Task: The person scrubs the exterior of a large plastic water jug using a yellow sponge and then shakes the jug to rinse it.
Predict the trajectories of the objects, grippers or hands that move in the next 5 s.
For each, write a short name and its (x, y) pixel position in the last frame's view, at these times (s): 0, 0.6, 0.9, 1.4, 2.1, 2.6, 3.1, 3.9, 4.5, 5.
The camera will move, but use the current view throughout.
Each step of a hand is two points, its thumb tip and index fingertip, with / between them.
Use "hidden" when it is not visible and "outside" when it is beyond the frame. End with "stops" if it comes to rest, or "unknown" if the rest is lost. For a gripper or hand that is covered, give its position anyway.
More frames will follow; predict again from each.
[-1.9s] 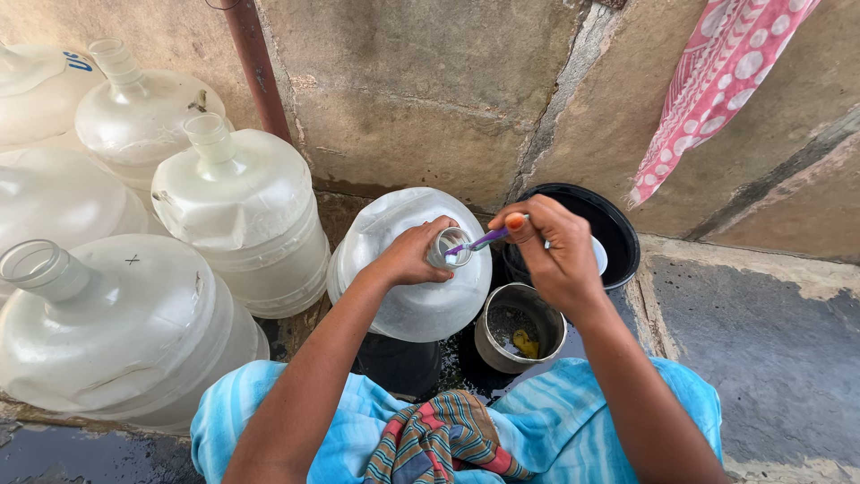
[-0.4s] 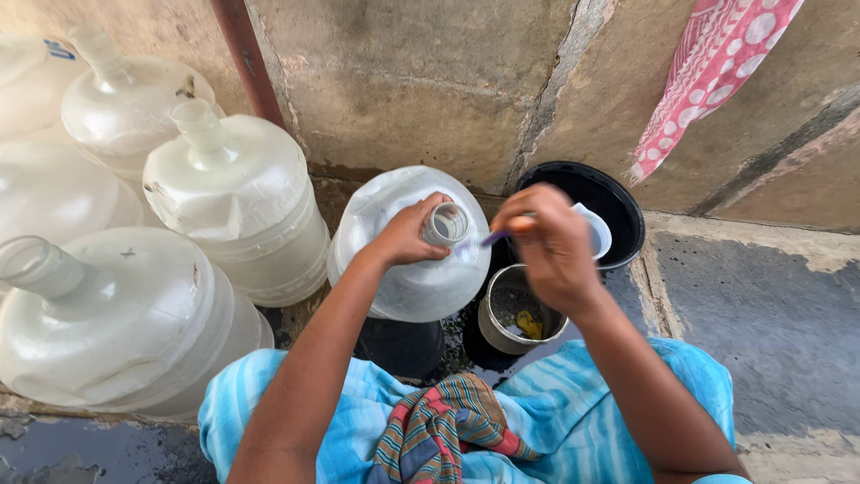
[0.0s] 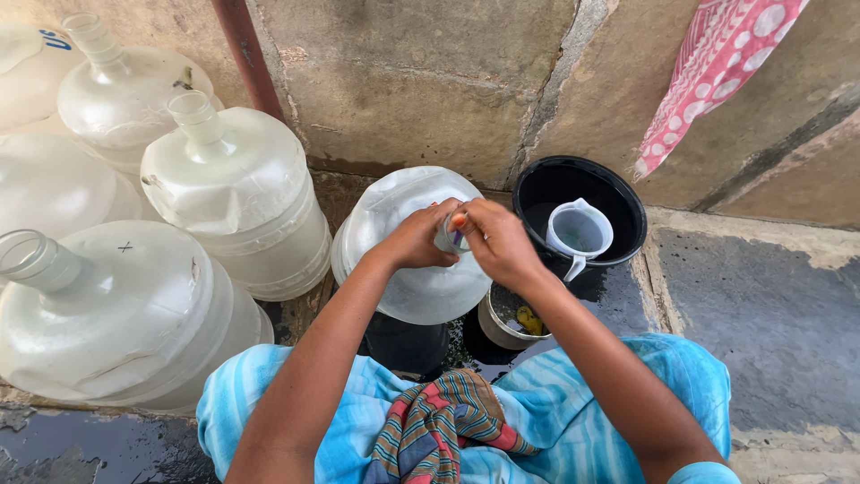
large clear plastic water jug: (413, 246) (414, 246) (413, 242) (414, 244) (419, 248) (419, 247) (419, 229) (420, 210) (418, 211) (416, 217)
teal and purple toothbrush: (460, 234) (460, 230) (490, 225) (478, 229) (478, 230) (461, 232) (533, 239) (518, 269) stops
yellow sponge: (529, 320) (529, 320) (529, 320) (529, 320) (529, 320) (529, 320) (529, 320) (518, 281) (514, 268) (514, 263)
left hand: (456, 262)/(464, 217) (454, 263)/(463, 220) (446, 258)/(457, 213) (449, 261)/(463, 218) (451, 268)/(469, 227) (450, 269)/(472, 216) (443, 251)/(454, 210) (449, 242)/(463, 202) stops
right hand: (459, 218)/(458, 223) (456, 215)/(459, 219) (511, 203)/(511, 224) (486, 208)/(487, 215) (482, 211)/(489, 222) (465, 225)/(469, 219) (531, 213)/(534, 225) (515, 313)/(516, 306) (518, 286)/(521, 285) (524, 275)/(524, 276)

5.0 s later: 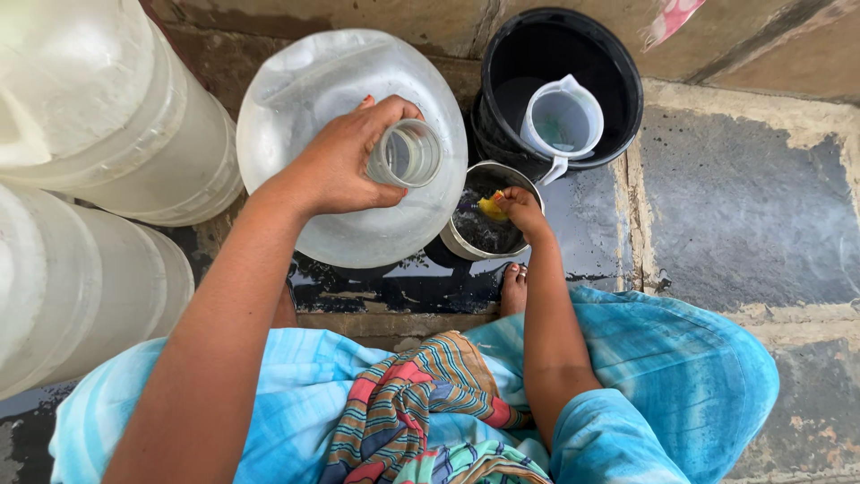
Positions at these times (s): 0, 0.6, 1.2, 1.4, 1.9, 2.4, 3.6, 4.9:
large clear plastic water jug: (352, 148) (331, 135) (324, 141) (325, 155) (317, 163) (313, 172) (317, 156) (340, 165)
yellow sponge: (493, 207) (411, 116) (339, 186) (354, 57) (297, 71) (288, 98) (366, 136) (463, 146)
left hand: (402, 194)/(419, 123) (405, 152)/(374, 79) (371, 138)/(346, 84) (353, 161)/(347, 113) (302, 157)/(280, 106) (293, 168)/(272, 118) (293, 115)/(257, 74) (251, 147)/(194, 127)
right hand: (495, 196)/(495, 196) (462, 120)/(459, 115) (382, 174)/(385, 139) (399, 65)/(389, 28) (336, 121)/(329, 70) (338, 168)/(309, 112) (345, 168)/(390, 103) (451, 149)/(441, 132)

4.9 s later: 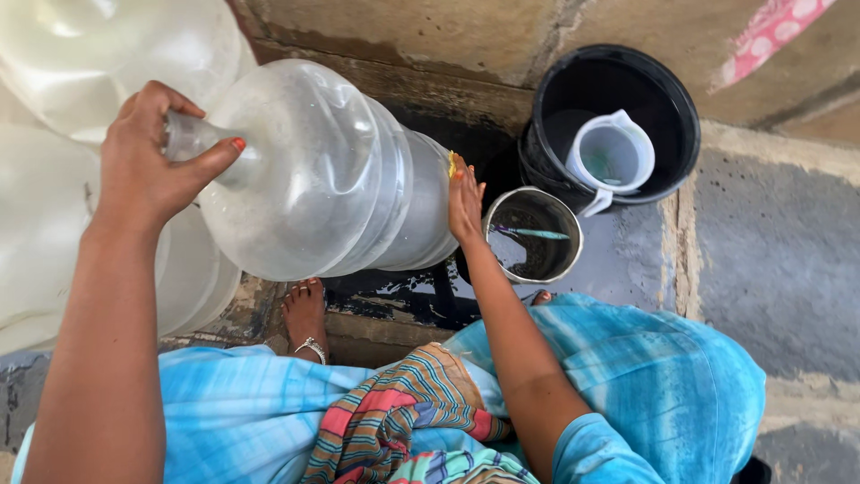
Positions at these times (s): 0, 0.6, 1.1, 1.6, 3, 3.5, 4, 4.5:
large clear plastic water jug: (327, 172) (345, 166) (354, 154) (354, 148) (392, 165) (390, 167) (360, 165) (346, 178)
yellow sponge: (453, 165) (446, 163) (519, 246) hidden (581, 281) (582, 262) (418, 173) (489, 196)
small steel pot: (531, 235) (531, 235) (531, 235) (529, 231) (584, 274) stops
left hand: (238, 147)/(187, 124) (264, 137)/(219, 106) (308, 122)/(279, 77) (304, 110)/(278, 66) (343, 110)/(319, 83) (354, 116)/(332, 75) (271, 120)/(238, 92) (235, 122)/(201, 106)
right hand: (455, 166)/(454, 149) (444, 168)/(451, 147) (529, 235)/(527, 225) (482, 266)/(503, 252) (576, 278)/(588, 278) (597, 256)/(595, 254) (422, 202)/(439, 170) (483, 201)/(490, 187)

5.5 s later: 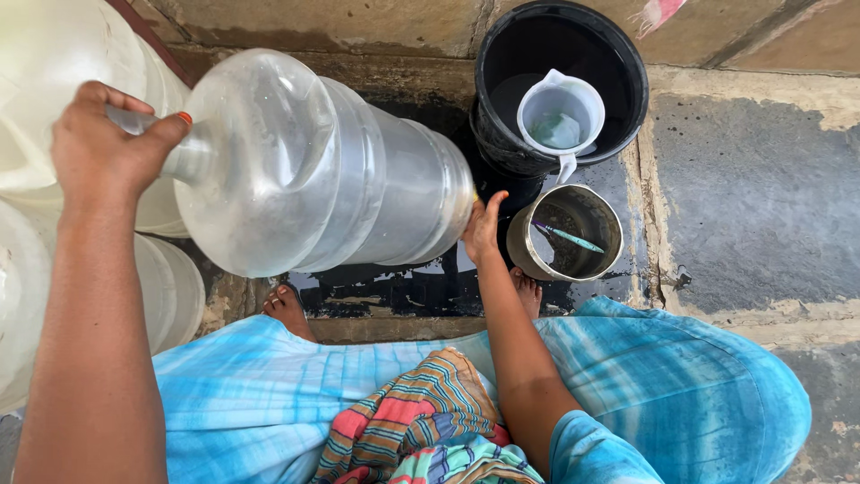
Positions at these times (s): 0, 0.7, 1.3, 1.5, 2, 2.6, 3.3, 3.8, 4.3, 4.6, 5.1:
large clear plastic water jug: (316, 167) (327, 162) (337, 159) (330, 157) (325, 159) (318, 176) (292, 181) (264, 190) (271, 172) (276, 164) (287, 163)
yellow sponge: (476, 200) (447, 179) (471, 170) (477, 168) (448, 173) (353, 103) (308, 121) (225, 118) (268, 207) (386, 186) (410, 181)
left hand: (181, 132)/(137, 120) (192, 118)/(147, 120) (199, 133)/(154, 129) (198, 123)/(147, 120) (194, 126)/(139, 113) (209, 152)/(142, 88) (202, 159)/(140, 130) (196, 150)/(135, 130) (173, 128)/(111, 111) (170, 132)/(111, 118) (176, 141)/(119, 123)
right hand: (506, 201)/(465, 192) (420, 217)/(449, 170) (520, 191)/(481, 190) (484, 172)/(481, 159) (434, 183)/(457, 150) (364, 87)/(348, 63) (295, 147)/(323, 88) (196, 173)/(213, 82) (257, 273)/(254, 202) (357, 214)/(389, 156) (399, 192)/(423, 155)

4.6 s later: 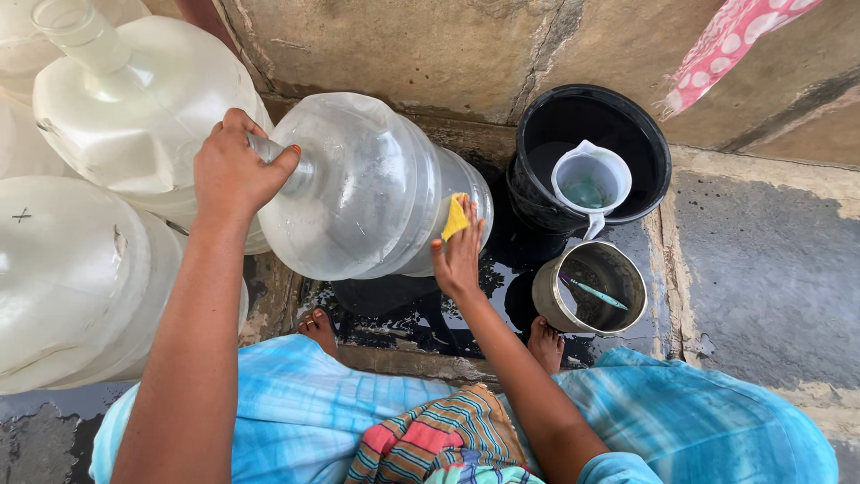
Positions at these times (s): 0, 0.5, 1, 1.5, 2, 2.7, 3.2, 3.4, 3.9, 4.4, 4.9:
large clear plastic water jug: (370, 188) (376, 189) (377, 186) (384, 192) (386, 189) (394, 190) (383, 196) (382, 190) (383, 189) (384, 191) (388, 179)
yellow sponge: (457, 216) (470, 216) (445, 200) (496, 252) (495, 209) (516, 218) (510, 243) (510, 216) (483, 207) (444, 199) (427, 223)
left hand: (294, 154)/(253, 139) (295, 162)/(255, 144) (287, 166)/(248, 147) (295, 166)/(258, 152) (296, 145)/(252, 143) (298, 149)/(255, 144) (285, 151)/(237, 150) (284, 144)/(238, 145) (279, 135)/(244, 142) (297, 138)/(268, 106) (312, 142)/(281, 121)
right hand: (432, 237)/(459, 191) (462, 224)/(482, 195) (447, 238)/(461, 184) (532, 243)/(486, 248) (495, 211)/(507, 190) (524, 226)/(523, 215) (538, 236)/(509, 236) (520, 224)/(515, 212) (483, 220)/(492, 196) (458, 222)/(450, 184) (415, 263)/(431, 204)

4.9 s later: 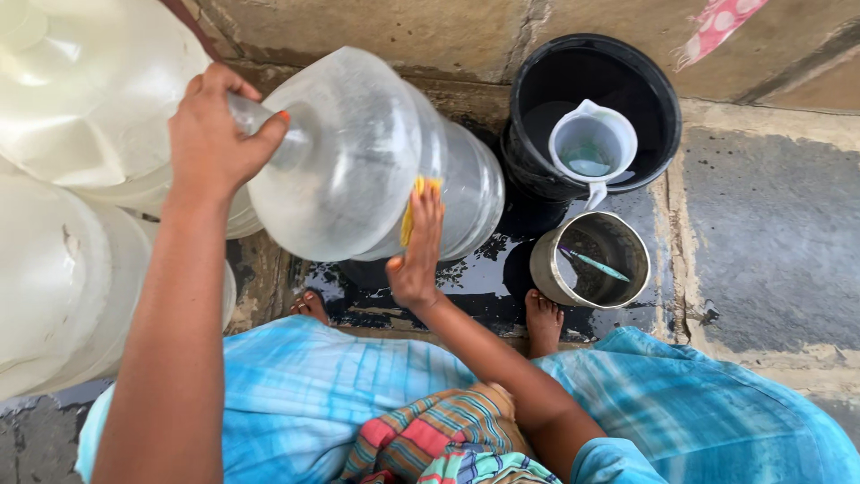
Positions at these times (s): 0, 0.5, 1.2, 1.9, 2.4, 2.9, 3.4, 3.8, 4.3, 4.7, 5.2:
yellow sponge: (418, 208) (385, 164) (329, 147) (311, 234) (424, 179) (429, 144) (421, 168) (493, 179) (483, 174) (496, 179) (508, 183)
left hand: (282, 120)/(242, 97) (279, 120)/(241, 104) (297, 121)/(260, 102) (285, 124)/(248, 109) (270, 128)/(234, 115) (276, 128)/(240, 114) (265, 126)/(224, 114) (266, 139)/(226, 123) (265, 141)/(224, 124) (256, 141)/(217, 126) (244, 136)/(206, 143)
right hand: (405, 254)/(422, 185) (380, 261)/(383, 168) (297, 274)/(324, 169) (307, 335)/(293, 247) (396, 246)/(426, 177) (431, 196)/(440, 135) (407, 237)/(424, 166) (482, 195)/(499, 170) (468, 199)/(493, 166) (531, 197)/(489, 198) (542, 190)/(507, 186)

